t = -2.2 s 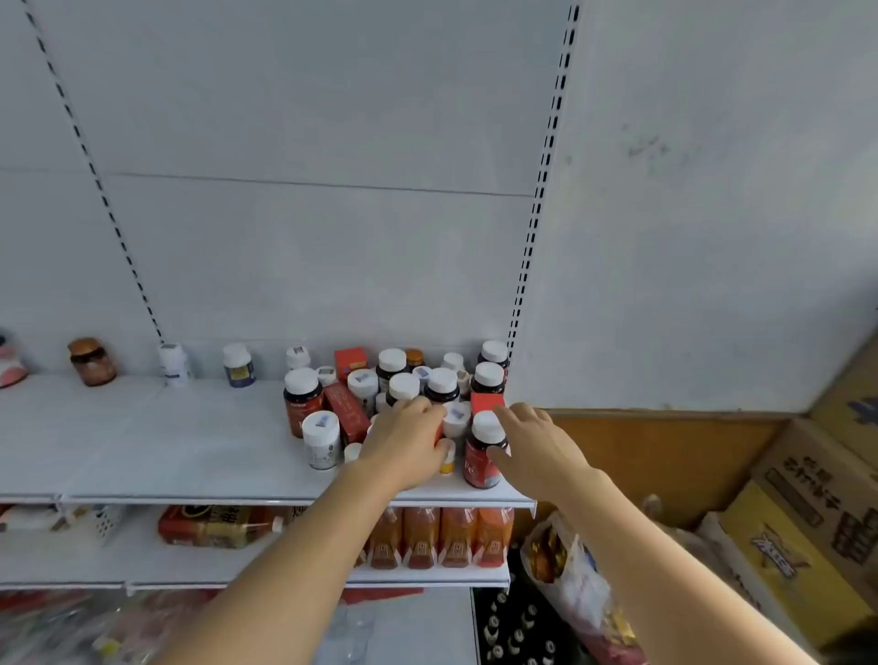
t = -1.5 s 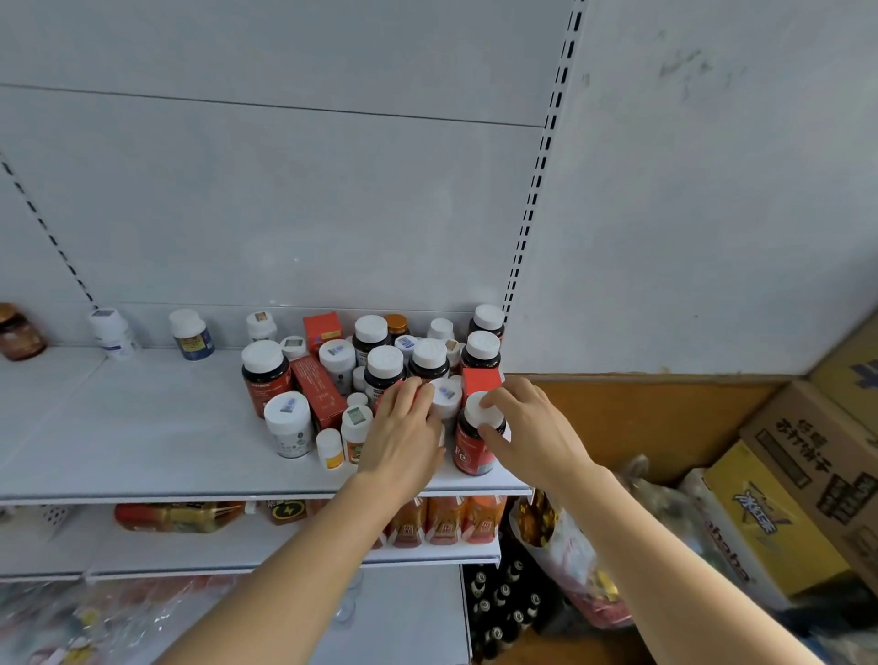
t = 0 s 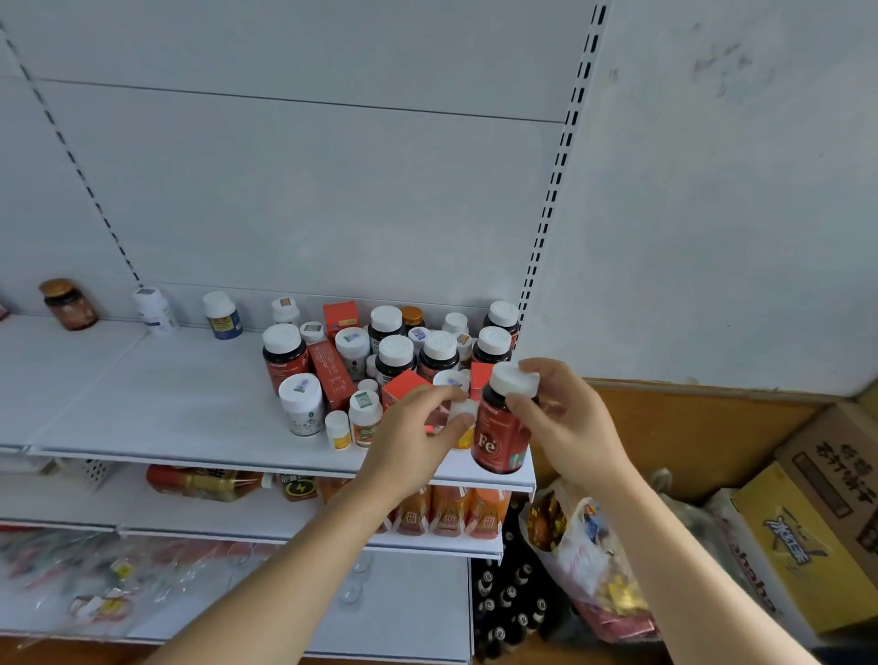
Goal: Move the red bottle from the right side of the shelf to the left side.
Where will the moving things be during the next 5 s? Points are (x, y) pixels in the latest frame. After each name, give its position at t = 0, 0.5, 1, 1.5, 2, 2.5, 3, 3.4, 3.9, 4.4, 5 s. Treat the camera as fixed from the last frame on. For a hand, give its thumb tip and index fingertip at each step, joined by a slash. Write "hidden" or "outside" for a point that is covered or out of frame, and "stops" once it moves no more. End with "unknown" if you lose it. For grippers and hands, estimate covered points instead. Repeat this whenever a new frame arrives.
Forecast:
red Fe bottle with white cap: (503, 420) (438, 404) (81, 402) outside outside outside outside outside outside outside outside
small white bottle with yellow label: (464, 425) (397, 416) (121, 416) outside outside outside outside outside outside outside outside
left hand: (468, 414)/(468, 395) (387, 392)/(401, 370) (111, 391)/(131, 369) outside outside outside outside outside outside outside outside
right hand: (511, 394)/(518, 368) (467, 346)/(457, 320) (193, 323)/(154, 296) outside outside outside outside outside outside outside outside

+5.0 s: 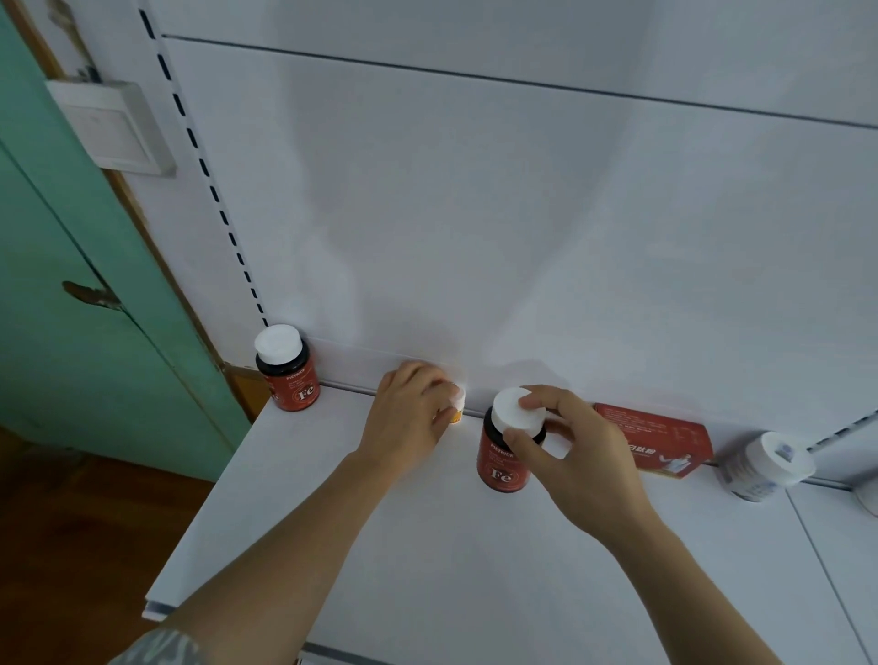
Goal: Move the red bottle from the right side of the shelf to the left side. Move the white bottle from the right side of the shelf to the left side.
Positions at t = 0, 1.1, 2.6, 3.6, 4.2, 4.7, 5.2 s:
red Fe bottle with white cap: (509, 440) (342, 382) (323, 370) stops
left hand: (448, 413)/(452, 397) (257, 402)/(253, 347) outside unknown
right hand: (511, 436)/(523, 406) (330, 380)/(332, 352) outside unknown

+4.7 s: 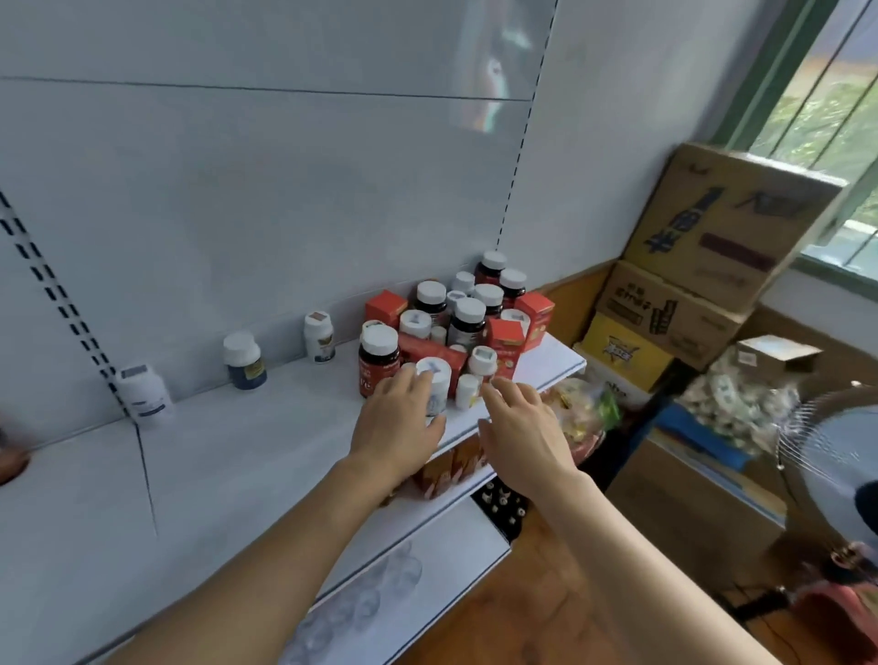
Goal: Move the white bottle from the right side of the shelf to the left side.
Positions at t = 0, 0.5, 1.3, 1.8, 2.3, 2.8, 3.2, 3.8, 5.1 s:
white bottle with grey label: (434, 384) (434, 384) (428, 398) (441, 373) (376, 400) (84, 559) outside hidden outside
small white bottle with yellow label: (468, 391) (468, 391) (480, 372) (490, 356) (425, 374) (127, 532) outside hidden hidden
left hand: (444, 410)/(430, 368) (441, 396)/(434, 380) (440, 394)/(427, 370) (442, 350)/(443, 333) (370, 376)/(369, 358) (36, 551)/(25, 516) outside unknown
right hand: (482, 420)/(480, 382) (486, 420)/(470, 402) (464, 410)/(455, 393) (479, 341)/(469, 338) (415, 357)/(400, 354) (127, 500)/(110, 483) outside unknown

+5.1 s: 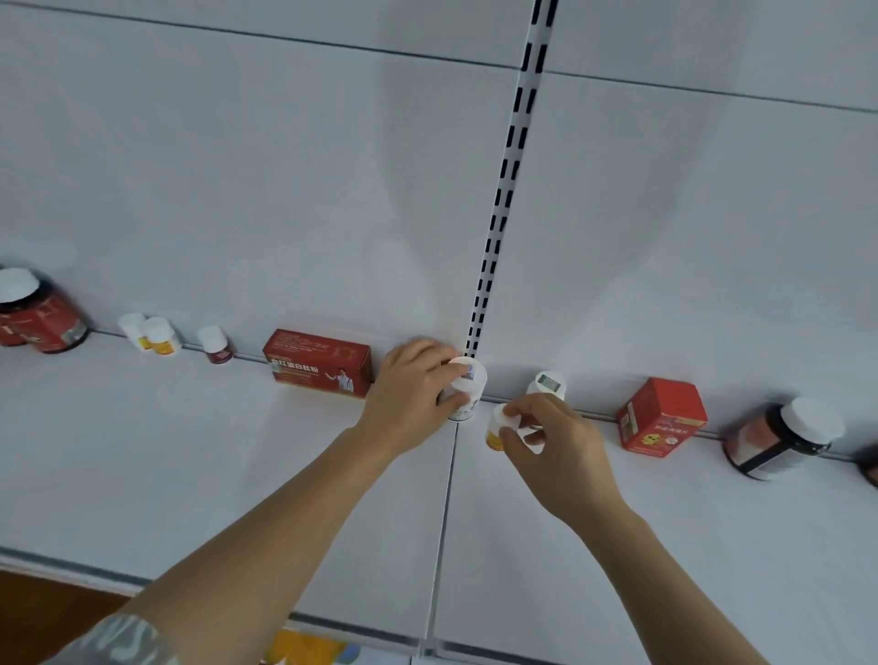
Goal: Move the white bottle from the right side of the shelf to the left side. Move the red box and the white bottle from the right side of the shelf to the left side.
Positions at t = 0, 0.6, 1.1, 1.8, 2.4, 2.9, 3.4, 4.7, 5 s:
white bottle with grey label: (446, 385) (429, 383) (416, 381) stops
small white bottle with yellow label: (501, 428) (442, 424) (180, 389) (13, 347) (32, 338) (21, 347) (9, 358) hidden hidden
left hand: (462, 396)/(462, 372) (434, 382)/(435, 354) (190, 371)/(188, 351) (61, 367)/(65, 331) (65, 365)/(76, 334) (75, 365)/(83, 338) (255, 440)/(274, 381) outside outside
right hand: (506, 434)/(508, 418) (473, 425)/(473, 404) (251, 391)/(242, 369) (117, 366)/(100, 352) (135, 357)/(122, 348) (127, 359)/(137, 337) (275, 492)/(338, 457) outside outside

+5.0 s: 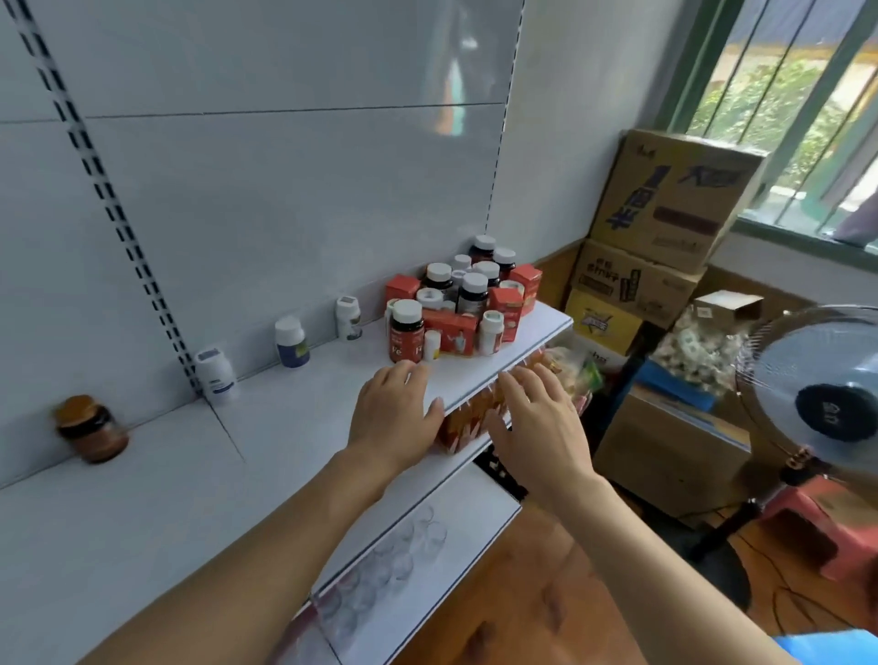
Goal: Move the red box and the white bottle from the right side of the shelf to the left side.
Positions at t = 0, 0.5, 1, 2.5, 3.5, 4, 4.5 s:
long red box with doctor picture: (450, 332) (450, 332) (433, 313) (456, 293) (268, 432) outside outside
white bottle with green and orange label: (490, 333) (490, 333) (489, 332) (511, 266) (342, 368) (69, 458) outside
left hand: (439, 392)/(425, 359) (482, 336)/(472, 312) (471, 340)/(468, 307) (438, 291)/(426, 277) (204, 451)/(200, 426) outside outside
right hand: (491, 410)/(504, 375) (513, 342)/(511, 315) (504, 331)/(484, 311) (505, 244)/(502, 234) (326, 342)/(313, 335) (35, 433)/(31, 422) outside

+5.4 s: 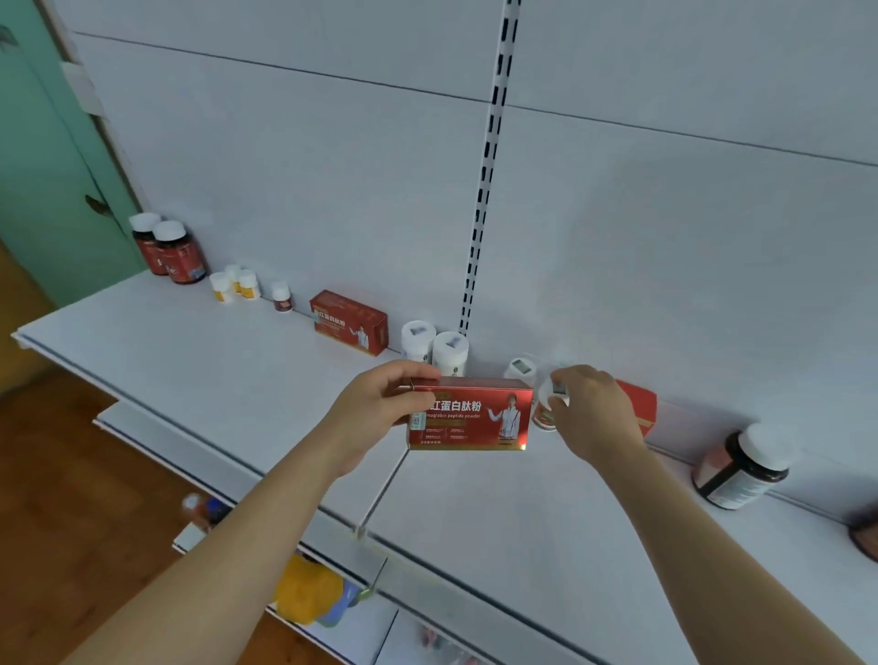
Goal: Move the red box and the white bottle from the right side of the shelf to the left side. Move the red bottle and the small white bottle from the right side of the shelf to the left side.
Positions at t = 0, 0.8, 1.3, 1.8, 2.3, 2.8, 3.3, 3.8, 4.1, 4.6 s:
long red box with doctor picture: (469, 415) (439, 384) (410, 375) (316, 335) (329, 337) (345, 339) (345, 339) (328, 332) (328, 332) hidden
left hand: (430, 395)/(438, 375) (403, 363)/(412, 343) (376, 351)/(384, 330) (282, 323)/(292, 302) (293, 326)/(309, 309) (309, 335)/(315, 315) (308, 335)/(315, 316) (369, 373)/(381, 336) (518, 505)/(528, 445) outside
right hand: (561, 397)/(558, 387) (561, 414)/(553, 387) (532, 372)/(531, 348) (400, 334)/(396, 320) (352, 347)/(359, 328) (366, 356)/(374, 333) (374, 378)/(385, 354) (417, 421)/(467, 392) (584, 597)/(662, 565) outside

